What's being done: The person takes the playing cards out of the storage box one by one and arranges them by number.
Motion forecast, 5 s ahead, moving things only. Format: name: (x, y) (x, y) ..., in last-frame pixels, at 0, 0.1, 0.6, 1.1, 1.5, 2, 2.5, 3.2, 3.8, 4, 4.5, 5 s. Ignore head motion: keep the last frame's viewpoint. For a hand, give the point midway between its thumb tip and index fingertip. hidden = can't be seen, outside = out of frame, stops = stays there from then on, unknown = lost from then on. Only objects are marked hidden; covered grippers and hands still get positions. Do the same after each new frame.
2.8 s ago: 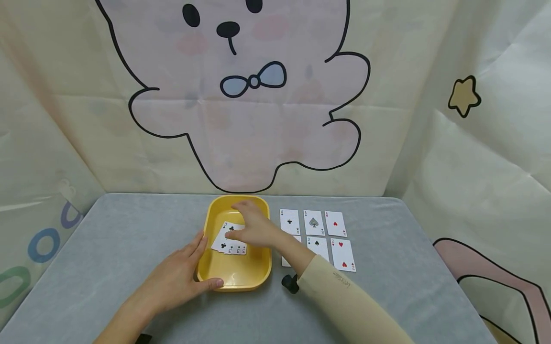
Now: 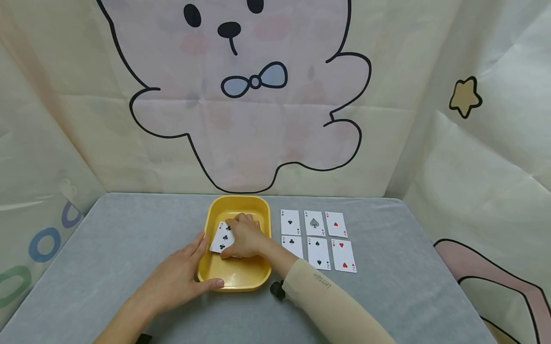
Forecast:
three of clubs playing card: (226, 237) (225, 237) (230, 233) (240, 230) (254, 232) (275, 238) (293, 256) (300, 289) (298, 293) stops
right hand: (225, 240) (225, 239) (228, 233) (240, 232) (253, 233) (276, 240) (294, 258) (303, 293) (300, 298) (301, 296) (297, 276) (276, 251)

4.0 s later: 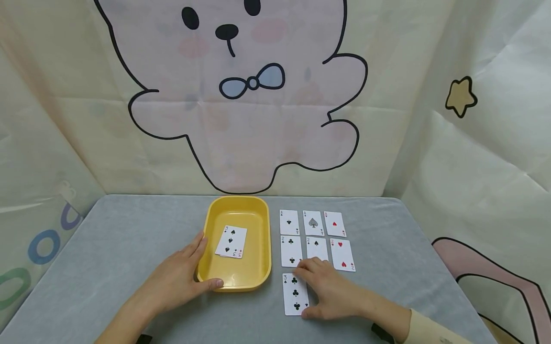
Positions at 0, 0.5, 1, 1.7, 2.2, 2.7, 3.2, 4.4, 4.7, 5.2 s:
three of spades playing card: (231, 241) (231, 241) (231, 241) (231, 241) (231, 241) (231, 241) (230, 240) (228, 234) (229, 233) (241, 229)
right hand: (300, 295) (296, 275) (274, 250) (246, 229) (226, 227) (228, 239) (229, 244) (225, 237) (226, 233) (239, 229)

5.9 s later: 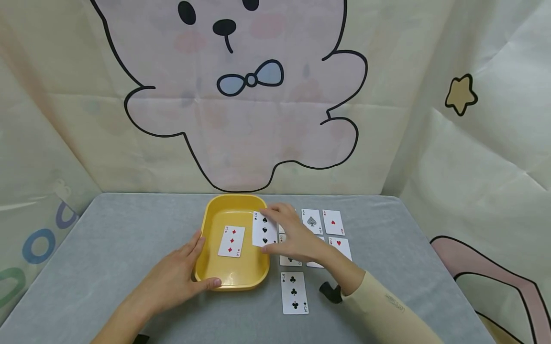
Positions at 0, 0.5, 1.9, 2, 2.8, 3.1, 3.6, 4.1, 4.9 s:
three of spades playing card: (265, 229) (287, 240) (324, 284) (324, 286) (323, 291) stops
right hand: (263, 230) (285, 242) (324, 286) (323, 288) (324, 291) (321, 267) (291, 240) (263, 224) (230, 229)

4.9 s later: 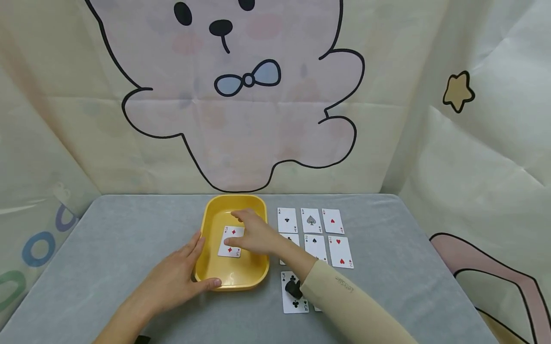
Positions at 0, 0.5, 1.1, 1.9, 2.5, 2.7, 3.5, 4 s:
three of diamonds playing card: (232, 241) (232, 240) (230, 241) (231, 243) (230, 236) (234, 235) (284, 239) (317, 256)
right hand: (229, 229) (229, 239) (231, 245) (229, 247) (227, 237) (232, 237) (281, 241) (316, 259)

